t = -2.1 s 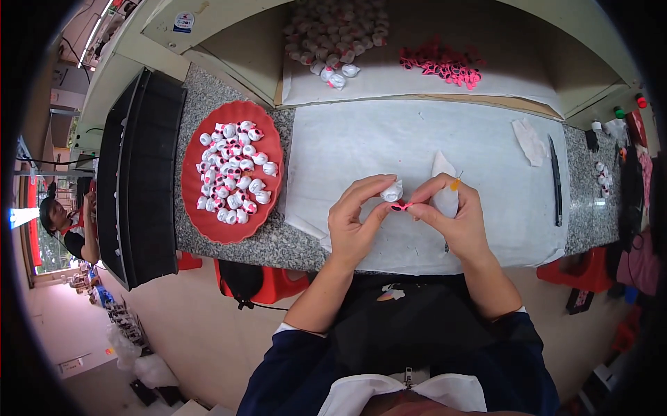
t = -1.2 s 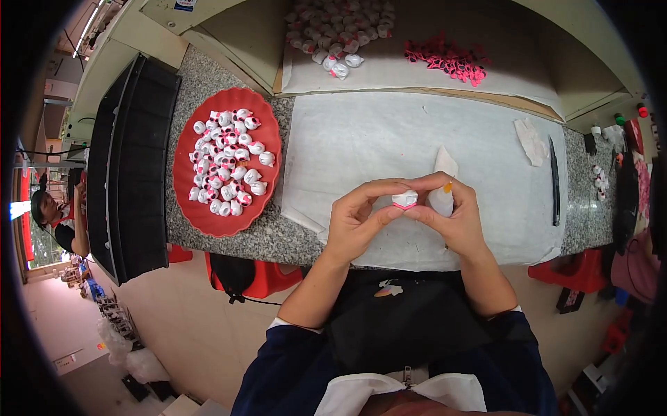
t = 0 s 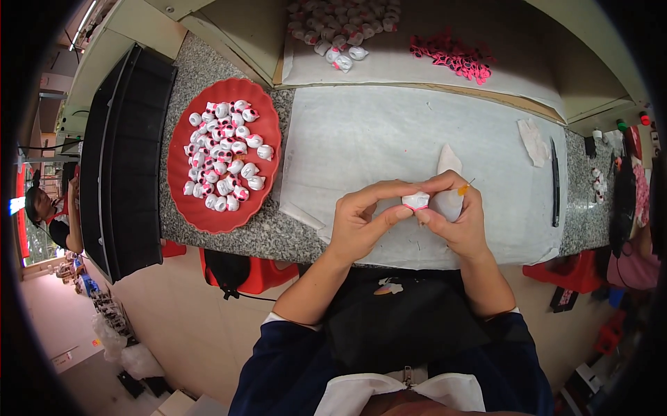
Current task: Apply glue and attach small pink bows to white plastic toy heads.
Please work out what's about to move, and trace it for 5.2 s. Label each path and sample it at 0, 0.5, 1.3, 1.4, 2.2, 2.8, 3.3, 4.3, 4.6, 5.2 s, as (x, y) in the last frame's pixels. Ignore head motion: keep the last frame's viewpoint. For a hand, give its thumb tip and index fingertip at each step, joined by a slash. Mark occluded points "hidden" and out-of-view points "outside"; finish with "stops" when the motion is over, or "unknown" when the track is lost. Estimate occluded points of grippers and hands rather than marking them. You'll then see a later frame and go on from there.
glue bottle with orange needle tip: (448, 203) (450, 202) (454, 212) (454, 212) (455, 198) (487, 178) (472, 177) (488, 209) (483, 176) (426, 138)
white plastic toy head: (415, 200) (412, 199) (414, 216) (415, 215) (421, 192) (329, 152) (260, 127) stops
small pink plastic bow: (415, 209) (412, 208) (415, 226) (415, 225) (421, 205) hidden hidden hidden hidden hidden
white plastic toy head: (356, 53) (356, 53) (356, 53) (356, 53) (356, 53) (356, 53) (369, 87) (394, 174) (404, 177) (384, 205)
left hand: (407, 213)/(413, 190) (405, 214)/(411, 189) (412, 233)/(415, 211) (412, 233)/(415, 211) (411, 207)/(413, 185) (305, 118)/(300, 95) (351, 62)/(358, 51) (394, 189)/(387, 168) (403, 190)/(399, 168) (385, 218)/(380, 196)
right hand: (419, 214)/(422, 190) (420, 213)/(421, 192) (418, 227)/(419, 203) (418, 227)/(419, 204) (424, 206)/(426, 188) (481, 184)/(487, 154) (467, 187)/(464, 151) (476, 216)/(499, 194) (468, 187)/(485, 166) (421, 153)/(427, 128)

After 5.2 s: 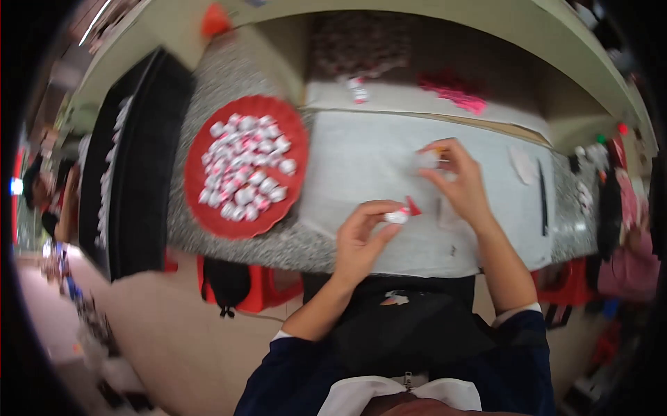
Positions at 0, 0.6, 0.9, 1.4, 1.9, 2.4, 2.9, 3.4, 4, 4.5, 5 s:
glue bottle with orange needle tip: (429, 159) (415, 155) stops
white plastic toy head: (396, 216) (361, 247) (362, 248) (361, 248) (362, 247) (362, 246) (362, 247) (363, 247) (365, 248) (362, 247) (357, 240)
white toy head with pink trim: (287, 166) (287, 166) (285, 166) (283, 166) (281, 166) (282, 174) (273, 177) (262, 183) stops
left hand: (397, 228)/(393, 208) (362, 259)/(352, 248) (362, 261)/(350, 252) (361, 263)/(348, 252) (362, 262)/(349, 251) (362, 262)/(349, 252) (362, 262)/(351, 252) (363, 263)/(350, 252) (364, 265)/(351, 254) (364, 262)/(351, 251) (360, 253)/(354, 242)
right hand: (425, 172)/(430, 151) (293, 199)/(283, 184) (276, 198)/(266, 181) (288, 189)/(267, 182) (292, 166)/(280, 159) (285, 169)/(279, 166) (292, 172)/(274, 162) (268, 175)/(257, 167) (283, 149)/(270, 144) (280, 154)/(277, 145) (302, 192)/(277, 185)

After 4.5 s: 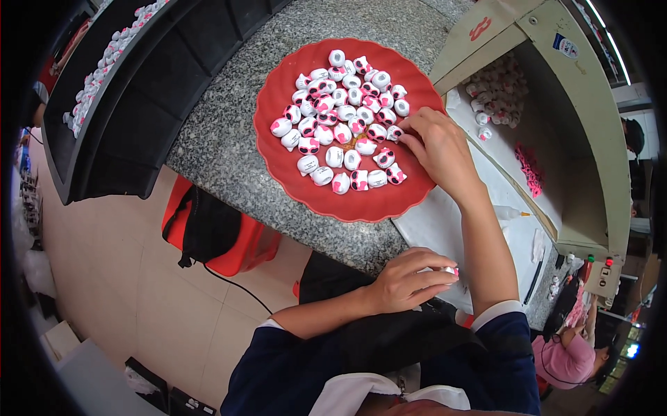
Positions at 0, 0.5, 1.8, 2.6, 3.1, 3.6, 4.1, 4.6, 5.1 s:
glue bottle with orange needle tip: (505, 213) (505, 213) (505, 213) (529, 281) (553, 280) (536, 287) stops
white plastic toy head: (450, 272) (441, 264) (487, 210) (489, 234) (503, 236) (499, 238) stops
left hand: (445, 286)/(452, 277) (438, 275)/(446, 266) (485, 223)/(487, 198) (484, 243)/(492, 228) (499, 247)/(505, 223) (496, 250)/(500, 224) unknown
right hand: (409, 138)/(409, 127) (465, 211)/(464, 197) (543, 269)/(551, 258) (527, 279)/(531, 263) (546, 281)/(551, 270) (513, 289)/(542, 284) (511, 288)/(540, 284) (510, 288)/(538, 283) (517, 290)/(538, 286)

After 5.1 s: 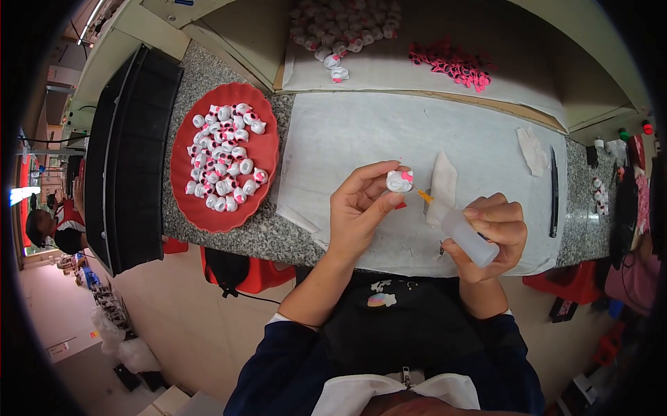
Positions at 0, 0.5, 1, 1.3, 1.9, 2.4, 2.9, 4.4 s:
glue bottle with orange needle tip: (468, 236) (464, 239) (458, 239) (462, 237) (479, 81) (489, 143) (477, 196) (455, 204)
white plastic toy head: (402, 181) (403, 181) (406, 184) (402, 183) (390, 174) (394, 178) (398, 180) (417, 196)
small pink plastic bow: hidden hidden hidden hidden hidden (453, 130) (429, 199) (417, 205)
right hand: (438, 243)/(477, 227) (434, 248)/(475, 230) (430, 248)/(470, 228) (432, 243)/(471, 227) (466, 89)/(467, 68) (455, 145)/(452, 126) (436, 203)/(446, 195) (423, 208)/(427, 185)

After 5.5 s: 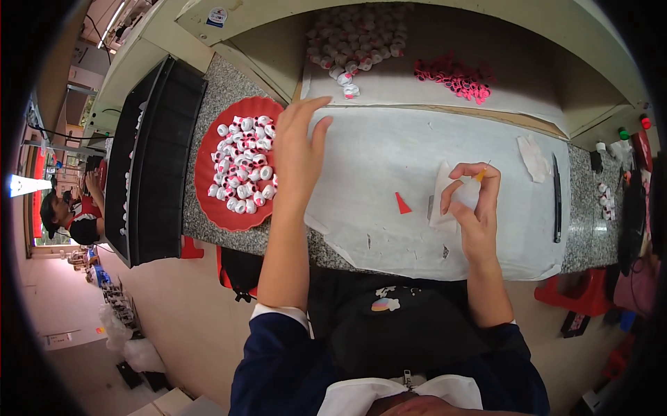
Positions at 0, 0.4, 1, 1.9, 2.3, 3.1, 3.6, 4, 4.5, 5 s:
glue bottle with orange needle tip: (466, 194) (459, 187) (461, 219) (448, 234) (446, 233) (442, 236) (484, 178) (425, 75) (472, 162) (447, 201)
white plastic toy head: (305, 169) (268, 160) stops
white plastic toy head: (351, 92) (355, 113) (387, 184) hidden hidden (396, 191) (378, 182) (383, 181) (387, 185) (403, 195)
small pink plastic bow: hidden hidden hidden hidden hidden hidden hidden hidden (428, 162) (404, 203)
left hand: (329, 121)/(325, 101) (364, 119)/(357, 100) (389, 196)/(382, 168) unknown
right hand: (453, 205)/(470, 165) (453, 197)/(455, 171) (439, 232)/(476, 210) (419, 243)/(455, 224) (420, 243)/(454, 226) (418, 243)/(449, 227) (468, 186)/(487, 167) (423, 81)/(429, 68) (435, 169)/(440, 163) (416, 207)/(419, 201)

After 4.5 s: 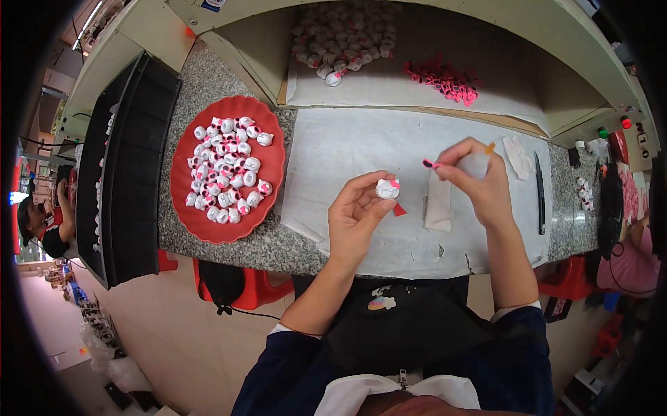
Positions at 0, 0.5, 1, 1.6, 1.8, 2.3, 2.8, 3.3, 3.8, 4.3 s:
glue bottle with orange needle tip: (474, 164) (450, 203) (446, 206) (446, 209) (446, 211) (445, 200) (445, 207) (464, 191) (449, 188) (494, 172)
white plastic toy head: (388, 188) (404, 198) (405, 202) (411, 207) (413, 208) (410, 205) (413, 210) hidden hidden hidden
white plastic toy head: (332, 79) (332, 79) (332, 79) (332, 79) (332, 79) (332, 79) (332, 79) (332, 79) (333, 77) (393, 192)
small pink plastic bow: (430, 164) (407, 206) (407, 210) (411, 216) (413, 217) (411, 213) (415, 218) hidden hidden hidden
left hand: (392, 202)/(382, 172) (403, 211)/(404, 186) (402, 215)/(403, 193) (404, 219)/(407, 196) (406, 218)/(407, 196) (408, 216)/(407, 194) (409, 219)/(410, 203) (302, 136)/(293, 113) (335, 86)/(331, 73) (381, 193)/(386, 179)
right hand: (438, 171)/(443, 165) (420, 209)/(422, 203) (417, 212)/(424, 195) (416, 221)/(415, 200) (418, 219)/(417, 198) (419, 211)/(414, 196) (420, 217)/(417, 200) (450, 200)/(460, 159) (442, 198)/(437, 168) (485, 181)/(495, 166)

